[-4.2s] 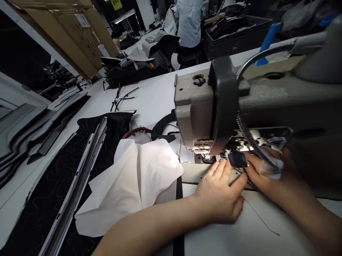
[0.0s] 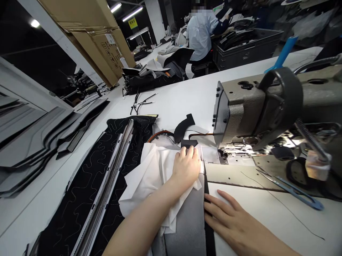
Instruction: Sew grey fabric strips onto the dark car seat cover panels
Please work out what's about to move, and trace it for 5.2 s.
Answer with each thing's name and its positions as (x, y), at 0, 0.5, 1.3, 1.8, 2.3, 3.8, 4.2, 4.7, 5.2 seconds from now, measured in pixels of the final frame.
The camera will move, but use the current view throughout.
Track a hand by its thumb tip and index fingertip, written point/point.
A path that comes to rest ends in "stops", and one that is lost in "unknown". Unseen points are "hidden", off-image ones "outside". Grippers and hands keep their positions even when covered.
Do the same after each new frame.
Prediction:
grey and black car seat cover with white flap: (140, 199) (143, 201) (155, 212) (154, 214) (155, 212) (158, 212) (159, 210) (160, 207) (171, 211)
black fabric panel with grey backing: (209, 231) (216, 249) outside outside outside outside outside outside outside
left hand: (198, 160)/(197, 149) (211, 165)/(209, 153) (228, 172)/(226, 158) (227, 169)/(225, 158) (225, 168)/(224, 160) (231, 195)/(225, 164) (230, 185)/(226, 162) (227, 178)/(225, 158) (230, 202)/(228, 165)
right hand: (211, 250)/(203, 218) (210, 233)/(202, 226) (235, 253)/(218, 239) (236, 252)/(220, 239) (244, 248)/(225, 238) outside/(226, 249) (243, 244)/(228, 240) (235, 236)/(219, 225) outside/(219, 251)

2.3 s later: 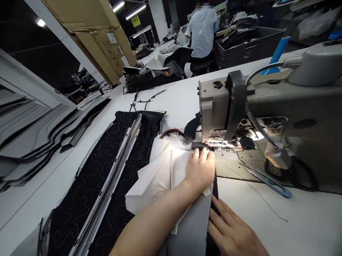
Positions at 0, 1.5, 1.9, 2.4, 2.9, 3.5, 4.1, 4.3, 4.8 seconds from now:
grey and black car seat cover with white flap: (144, 198) (146, 197) (148, 196) (149, 194) (155, 195) (144, 201) (141, 211) (142, 202) (144, 202)
black fabric panel with grey backing: (212, 238) (214, 240) (217, 237) (216, 235) (211, 250) (209, 243) (204, 229) (207, 239) (208, 240)
left hand: (210, 161)/(210, 155) (211, 184)/(211, 158) (212, 176)/(212, 156) (211, 170)/(212, 153) (209, 190)/(213, 158) (202, 174)/(198, 169) (197, 211)/(192, 174) (209, 211)/(209, 173) (212, 199)/(210, 167)
right hand: (216, 226)/(202, 220) (214, 234)/(202, 228) (216, 225)/(206, 222) (211, 219)/(199, 210) (204, 247)/(197, 230) outside/(180, 255) outside outside (197, 253)/(192, 244)

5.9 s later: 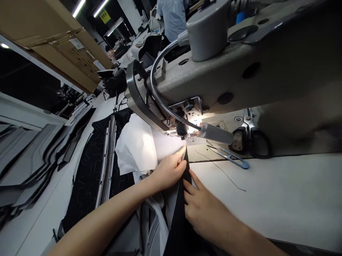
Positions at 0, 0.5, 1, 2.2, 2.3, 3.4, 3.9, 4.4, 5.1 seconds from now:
grey and black car seat cover with white flap: (128, 186) (129, 194) (112, 196) (128, 183) (127, 181) (127, 183) (128, 172) (131, 167) (128, 168)
black fabric panel with grey backing: (181, 228) (184, 208) hidden (193, 205) hidden hidden hidden hidden (162, 245)
left hand: (182, 163)/(187, 146) (112, 211)/(121, 195) (135, 177)/(144, 167) (185, 185)/(183, 153) (183, 177)/(183, 150) (179, 192)/(181, 162) (184, 190)/(183, 154) (177, 166)/(182, 145) (171, 184)/(178, 161)
right hand: (181, 210)/(177, 204) (176, 218)/(175, 219) unknown

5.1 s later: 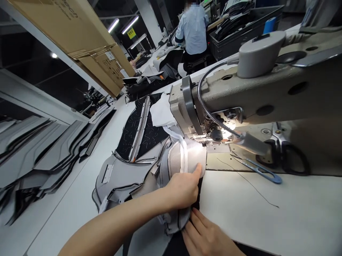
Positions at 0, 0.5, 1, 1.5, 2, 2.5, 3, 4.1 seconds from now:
grey and black car seat cover with white flap: (152, 165) (153, 161) (152, 158) (152, 156) (154, 151) (155, 148) (154, 146) (154, 145)
black fabric panel with grey backing: (184, 245) (182, 232) (181, 226) (193, 217) (195, 214) (199, 212) (191, 209) (181, 205)
left hand: (193, 187)/(200, 164) (203, 174)/(204, 151) (192, 177)/(199, 157) (198, 176)/(203, 154) (193, 170)/(202, 154) (196, 164)/(204, 151) (192, 162)/(201, 162) (186, 164)/(199, 157)
right hand: (192, 232)/(182, 228) (204, 230)/(193, 221) (209, 227)/(198, 225) (224, 208)/(205, 204) (231, 201)/(207, 190) (223, 195)/(201, 183) (208, 201)/(191, 194) (198, 210)/(181, 197)

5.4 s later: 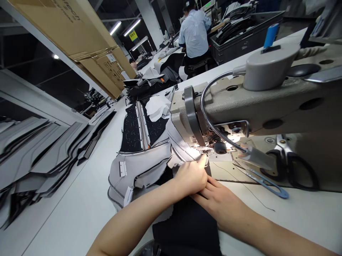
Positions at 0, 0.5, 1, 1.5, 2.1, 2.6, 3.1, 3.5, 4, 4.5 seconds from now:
grey and black car seat cover with white flap: (151, 155) (151, 156) (152, 153) (152, 153) (151, 154) (151, 153) (151, 153) (151, 154) (152, 153) (152, 146)
black fabric panel with grey backing: (186, 224) (186, 225) (188, 221) (193, 221) (196, 220) (198, 220) (198, 220) (195, 222) (191, 225) (187, 223)
left hand: (201, 172)/(204, 156) (202, 168)/(207, 159) (202, 160)/(208, 159) (202, 171)/(206, 158) (204, 171)/(206, 158) (203, 170)/(206, 157) (202, 173)/(205, 160) (201, 170)/(203, 156) (207, 189)/(203, 168) (202, 186)/(203, 156)
right hand: (204, 209)/(186, 194) (201, 203)/(186, 190) (205, 201)/(191, 182) (221, 168)/(211, 164) (216, 163)/(210, 160) (217, 162)/(210, 157) (216, 164)/(205, 157) (217, 167)/(209, 160) (220, 230)/(203, 215) (210, 218)/(199, 209)

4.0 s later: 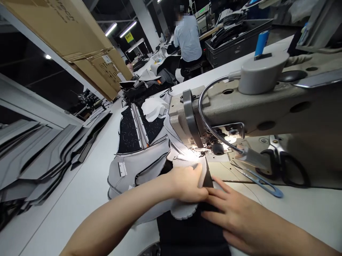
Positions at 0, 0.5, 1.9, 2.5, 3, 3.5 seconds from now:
grey and black car seat cover with white flap: (151, 155) (150, 149) (153, 142) (142, 143) (144, 145) hidden
black fabric panel with grey backing: (191, 228) (187, 225) (190, 217) (180, 192) (176, 191) (166, 172)
left hand: (206, 190)/(201, 169) (201, 188)/(201, 157) (200, 161)/(204, 158) (199, 188)/(200, 200) (170, 153)/(185, 170) unknown
right hand: (219, 231)/(203, 217) (209, 220)/(198, 211) (206, 182)/(196, 175) (210, 171)/(205, 165) (207, 166)/(204, 166) (208, 159)/(200, 160)

